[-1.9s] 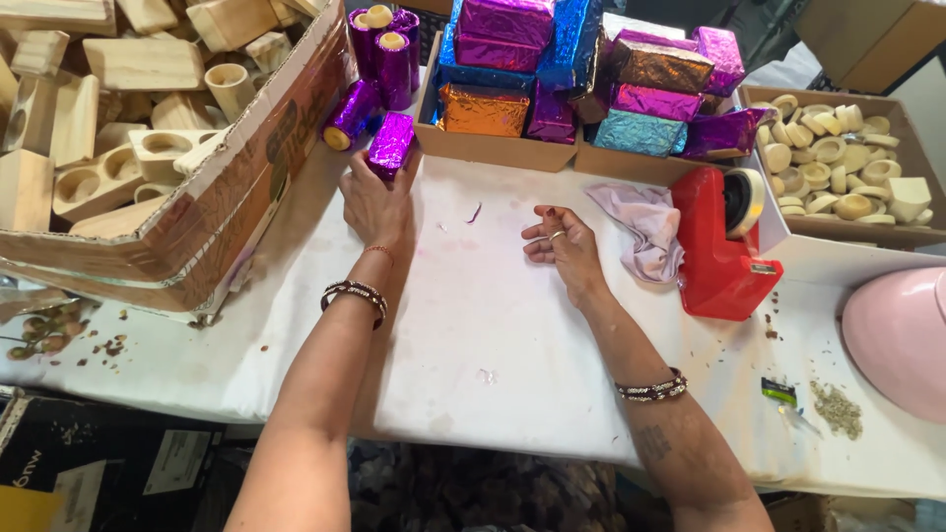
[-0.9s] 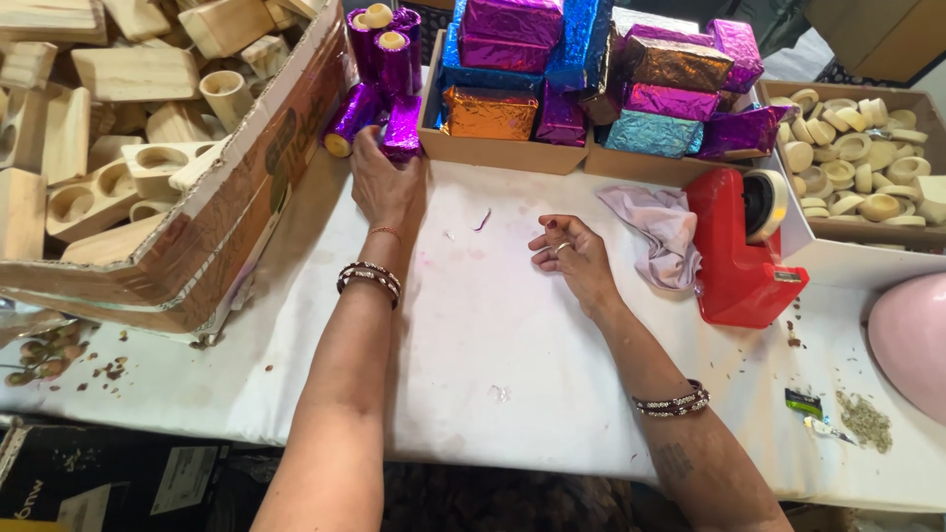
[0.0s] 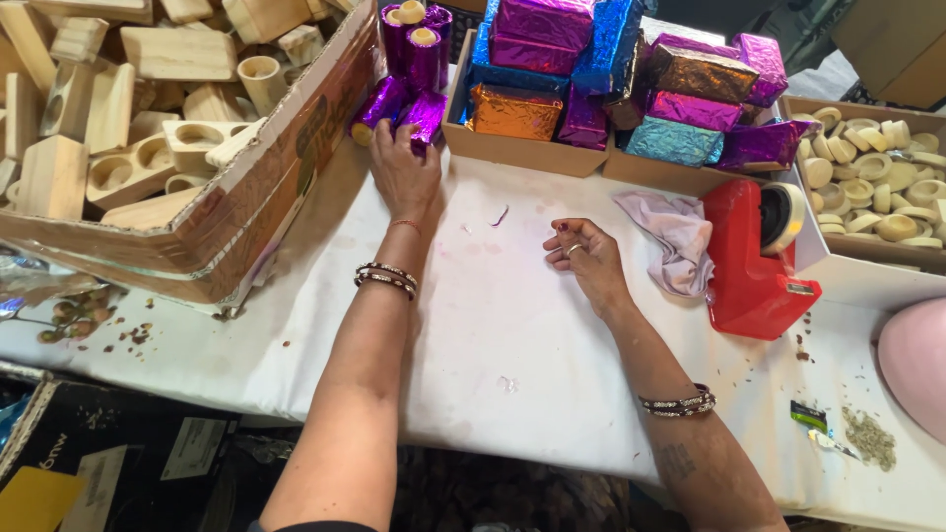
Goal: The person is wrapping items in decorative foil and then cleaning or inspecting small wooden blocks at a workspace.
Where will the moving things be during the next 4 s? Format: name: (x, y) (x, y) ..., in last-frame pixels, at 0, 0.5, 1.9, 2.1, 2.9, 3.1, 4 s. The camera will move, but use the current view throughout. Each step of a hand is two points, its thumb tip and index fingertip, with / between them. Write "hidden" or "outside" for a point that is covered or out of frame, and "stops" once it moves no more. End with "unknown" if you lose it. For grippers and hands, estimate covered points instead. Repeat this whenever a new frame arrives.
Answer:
wooden box with swivel lid: hidden hidden (182, 44) (157, 28) (518, 201) (545, 240) (535, 236)
pale pink cloth: (674, 241) (674, 241) (674, 241) (674, 241) (674, 241) (674, 241) (553, 202)
left hand: (430, 146)/(412, 128) (471, 203)/(446, 159) (128, 23)/(116, 18) (106, 14)/(96, 8) (484, 177)/(487, 165) (518, 217)/(521, 211) (527, 259)/(520, 191)
right hand: (562, 227)/(553, 228) (553, 232)/(545, 232) (561, 231)/(553, 235) (561, 231)/(553, 234) (597, 206)/(578, 210) (607, 201)/(586, 212) (576, 227)/(583, 211)

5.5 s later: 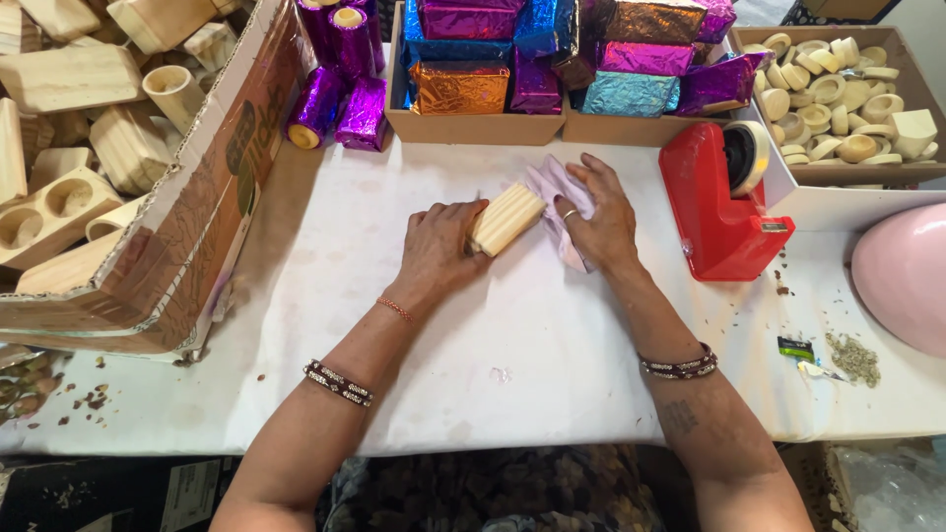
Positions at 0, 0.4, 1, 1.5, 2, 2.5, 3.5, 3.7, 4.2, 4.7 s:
wooden box with swivel lid: (506, 219) (504, 215) (514, 228) (520, 234) (507, 218) (516, 222) stops
pale pink cloth: (562, 204) (556, 219) (483, 228) (573, 185) (522, 197) (468, 223) (536, 196) (563, 186) (512, 180) (474, 210)
left hand: (488, 257)/(481, 203) (497, 264)/(479, 186) (511, 263)/(489, 180) (511, 249)/(503, 221) (504, 233)/(489, 208) (495, 257)/(484, 239) (507, 247)/(493, 213) (516, 256)/(494, 210) (507, 266)/(489, 211) (498, 232)/(491, 220)
right hand: (565, 199)/(571, 176) (550, 241)/(544, 191) (493, 252)/(488, 216) (582, 180)/(583, 170) (541, 211)/(531, 187) (487, 253)/(477, 210) (558, 211)/(553, 188) (585, 180)/(588, 176) (533, 213)/(527, 187) (507, 234)/(495, 205)

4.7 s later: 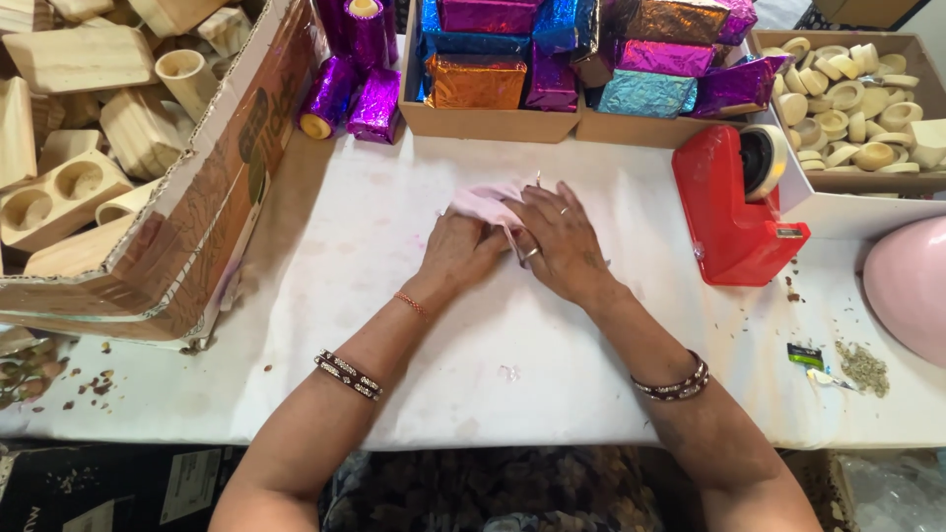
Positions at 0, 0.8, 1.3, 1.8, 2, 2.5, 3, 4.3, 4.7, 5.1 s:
pale pink cloth: (489, 205) (574, 174) (573, 177) (573, 178) (572, 179) (574, 181) (570, 184) stops
left hand: (511, 229)/(503, 216) (420, 208)/(419, 203) (430, 210)/(440, 212) (440, 208)/(440, 209) (455, 201)/(455, 209) (444, 182)/(436, 182) (403, 172)/(396, 162) (447, 339)/(454, 306) (505, 366)/(506, 362) (458, 366)/(462, 361)
right hand: (520, 231)/(510, 201) (594, 182)/(593, 178) (591, 183)/(591, 180) (591, 184)/(590, 179) (591, 184)/(590, 179) (591, 186)/(589, 181) (587, 186)/(587, 182) stops

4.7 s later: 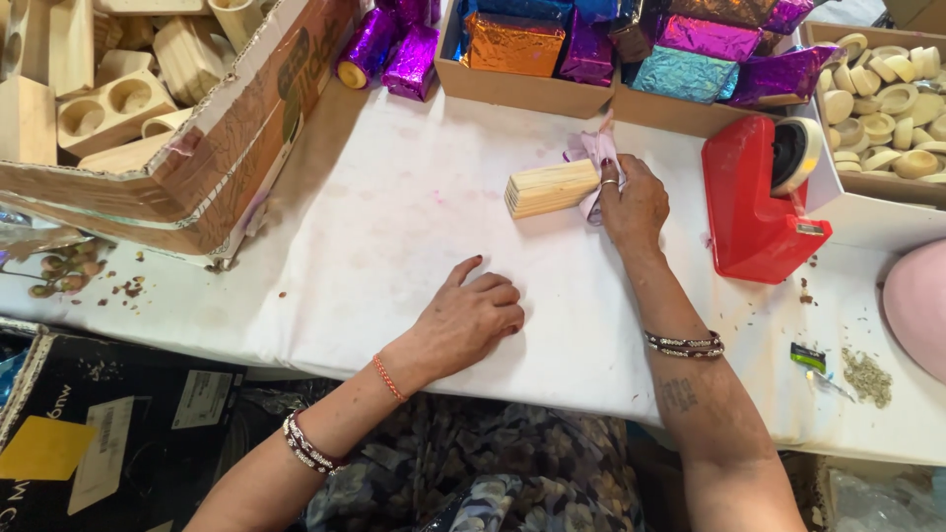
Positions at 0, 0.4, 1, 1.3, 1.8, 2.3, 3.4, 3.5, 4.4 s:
pale pink cloth: (596, 163) (593, 160) (594, 162) (593, 160) (594, 160) (593, 161) (509, 162) (545, 158) (579, 148)
left hand: (509, 329)/(511, 325) (463, 319)/(467, 314) (136, 187)/(137, 185) (131, 178)/(143, 177) (223, 198)/(230, 180) (291, 232)/(282, 238) (533, 222)/(525, 201) (549, 224)/(538, 181) (538, 193)/(542, 176)
right hand: (610, 165)/(613, 161) (608, 165)/(611, 162) (610, 167)/(611, 163) (609, 167)/(612, 163) (610, 167)/(613, 162) (610, 166)/(614, 160) (532, 190)/(533, 162) (562, 173)/(564, 162) (591, 170)/(589, 157)

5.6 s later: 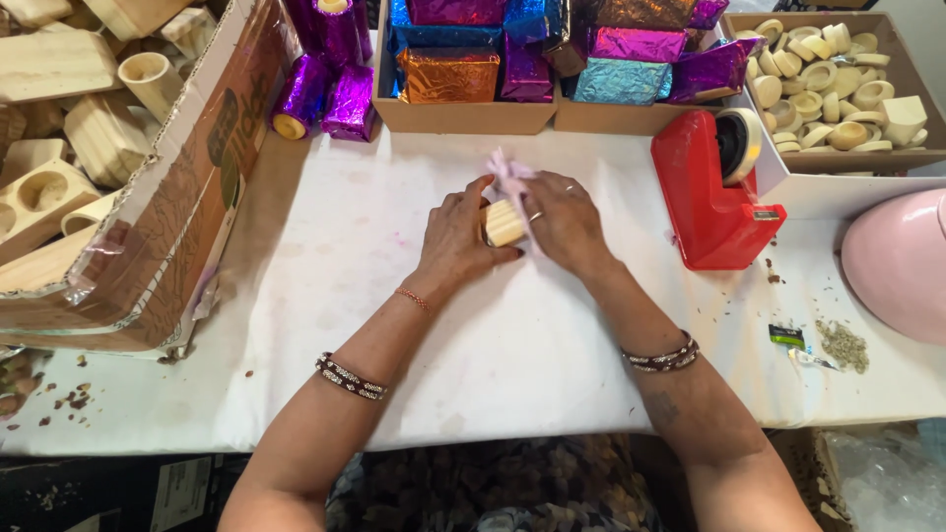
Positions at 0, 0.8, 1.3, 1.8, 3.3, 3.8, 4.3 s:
pale pink cloth: (510, 179) (519, 190) (527, 193) (497, 208) (518, 179) (497, 203) (540, 159)
left hand: (518, 254)/(490, 182) (501, 198)/(499, 198) (508, 231)/(488, 175) (515, 243)/(486, 160) (514, 236)/(495, 206) (501, 226)/(488, 214) (517, 253)/(497, 180)
right hand: (525, 205)/(518, 181) (545, 198)/(530, 177) (540, 215)/(534, 177) (503, 234)/(495, 200) (521, 204)/(521, 175) (510, 225)/(496, 195) (556, 181)/(556, 155)

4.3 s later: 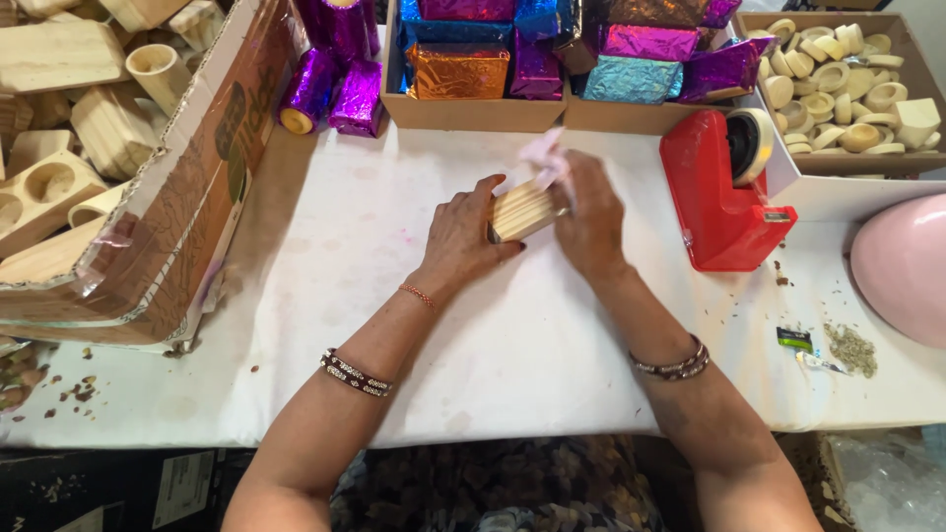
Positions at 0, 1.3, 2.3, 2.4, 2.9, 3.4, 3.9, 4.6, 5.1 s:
pale pink cloth: (547, 158) (553, 155) (560, 171) (568, 169) (551, 168) (507, 189) (534, 161) (553, 158) (592, 150)
left hand: (522, 252)/(503, 178) (520, 232)/(502, 201) (521, 224)/(496, 188) (523, 239)/(495, 178) (512, 242)/(485, 158) (523, 243)/(491, 147) (519, 220)/(507, 202) (531, 248)/(513, 192) (528, 243)/(521, 200)
right hand: (563, 180)/(563, 154) (562, 168)/(569, 149) (562, 183)/(565, 167) (570, 181)/(572, 170) (554, 189)/(554, 164) (516, 215)/(512, 187) (555, 181)/(558, 155) (568, 170)/(569, 153) (587, 166)/(594, 154)

